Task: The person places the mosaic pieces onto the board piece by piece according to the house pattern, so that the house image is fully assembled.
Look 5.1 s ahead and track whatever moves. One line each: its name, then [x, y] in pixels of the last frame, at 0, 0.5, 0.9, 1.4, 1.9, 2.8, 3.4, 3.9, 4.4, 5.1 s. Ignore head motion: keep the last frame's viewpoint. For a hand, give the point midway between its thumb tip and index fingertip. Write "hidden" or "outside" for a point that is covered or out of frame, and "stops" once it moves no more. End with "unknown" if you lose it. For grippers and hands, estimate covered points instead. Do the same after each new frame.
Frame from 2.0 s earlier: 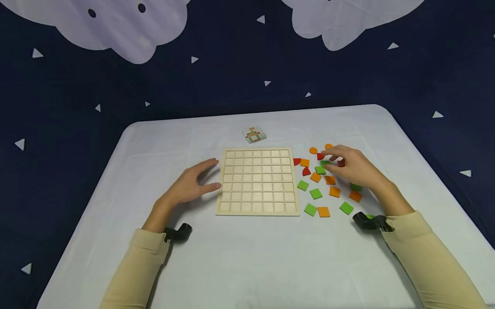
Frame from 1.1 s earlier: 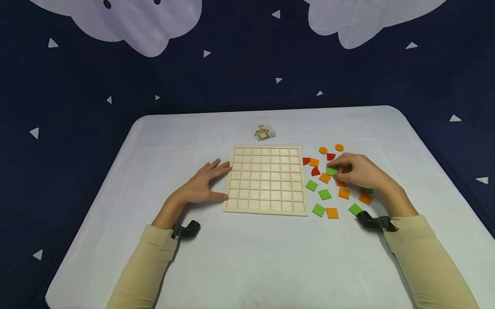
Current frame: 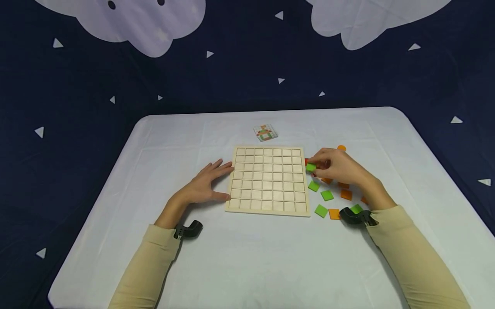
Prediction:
green square tile: [311, 168] [295, 167] [283, 166] [270, 167] [259, 170] [247, 181] stops
right hand: [312, 168] [297, 167] [284, 165] [271, 167] [259, 170] [246, 182] [246, 185] [258, 180] [281, 179] [308, 184]

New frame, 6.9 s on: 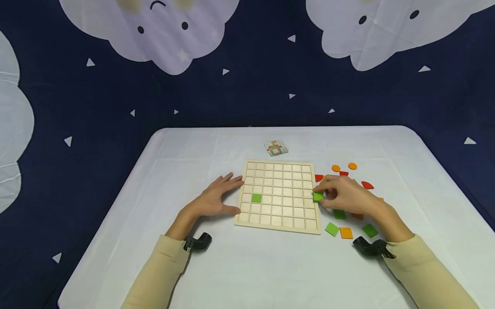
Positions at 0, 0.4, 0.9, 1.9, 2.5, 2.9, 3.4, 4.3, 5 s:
green square tile: [318, 197] [302, 195] [283, 199] [258, 205] [255, 207] stops
right hand: [319, 198] [303, 196] [284, 200] [257, 206] [254, 209] [257, 207] [278, 202] [322, 208] [339, 215]

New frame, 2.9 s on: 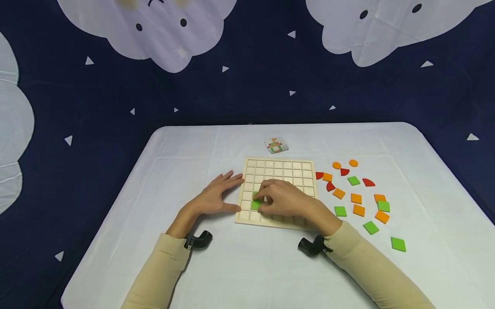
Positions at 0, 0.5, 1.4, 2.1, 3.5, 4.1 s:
green square tile: [340, 211] hidden hidden [342, 212] [308, 206] [282, 208]
right hand: [257, 205] [278, 200] [322, 206] [340, 213] [308, 208] [281, 211]

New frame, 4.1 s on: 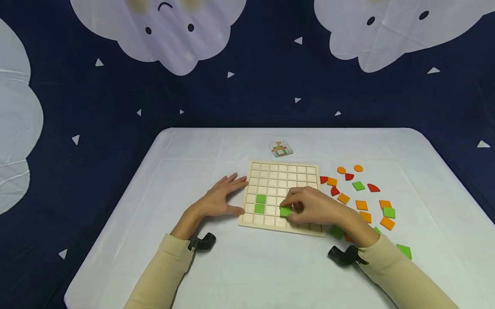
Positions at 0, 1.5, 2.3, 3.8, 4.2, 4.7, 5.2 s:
green square tile: [285, 212] [269, 218] [259, 216] stops
right hand: [285, 215] [268, 219] [260, 219] [304, 202] [326, 200] [339, 199] [340, 200]

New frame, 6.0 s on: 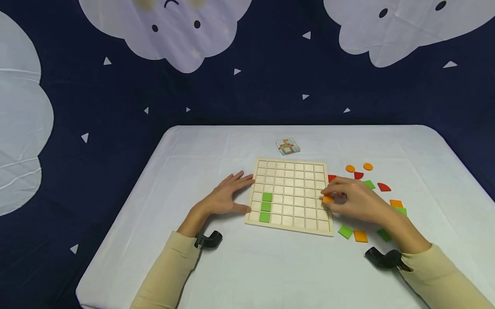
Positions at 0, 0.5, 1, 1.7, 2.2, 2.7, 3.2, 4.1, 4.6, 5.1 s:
orange square tile: [328, 200] [309, 201] [291, 203] [278, 214] [277, 217] stops
right hand: [327, 201] [307, 203] [287, 207] [274, 218] [275, 221] [274, 220] [297, 197] [340, 178] [347, 179] [337, 178]

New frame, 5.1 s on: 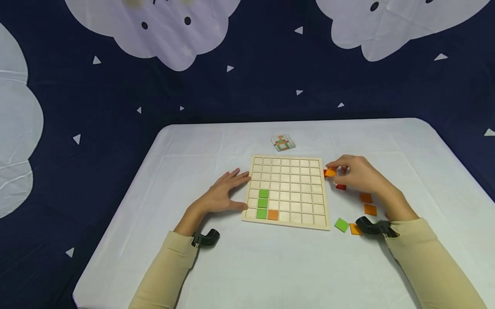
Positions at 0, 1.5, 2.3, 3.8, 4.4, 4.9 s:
orange square tile: [330, 173] [286, 209] [284, 215] stops
green square tile: [342, 225] [342, 225] hidden [341, 224] [343, 222] [333, 217]
right hand: [331, 173] [285, 210] [282, 218] [335, 227] [342, 225] [332, 220]

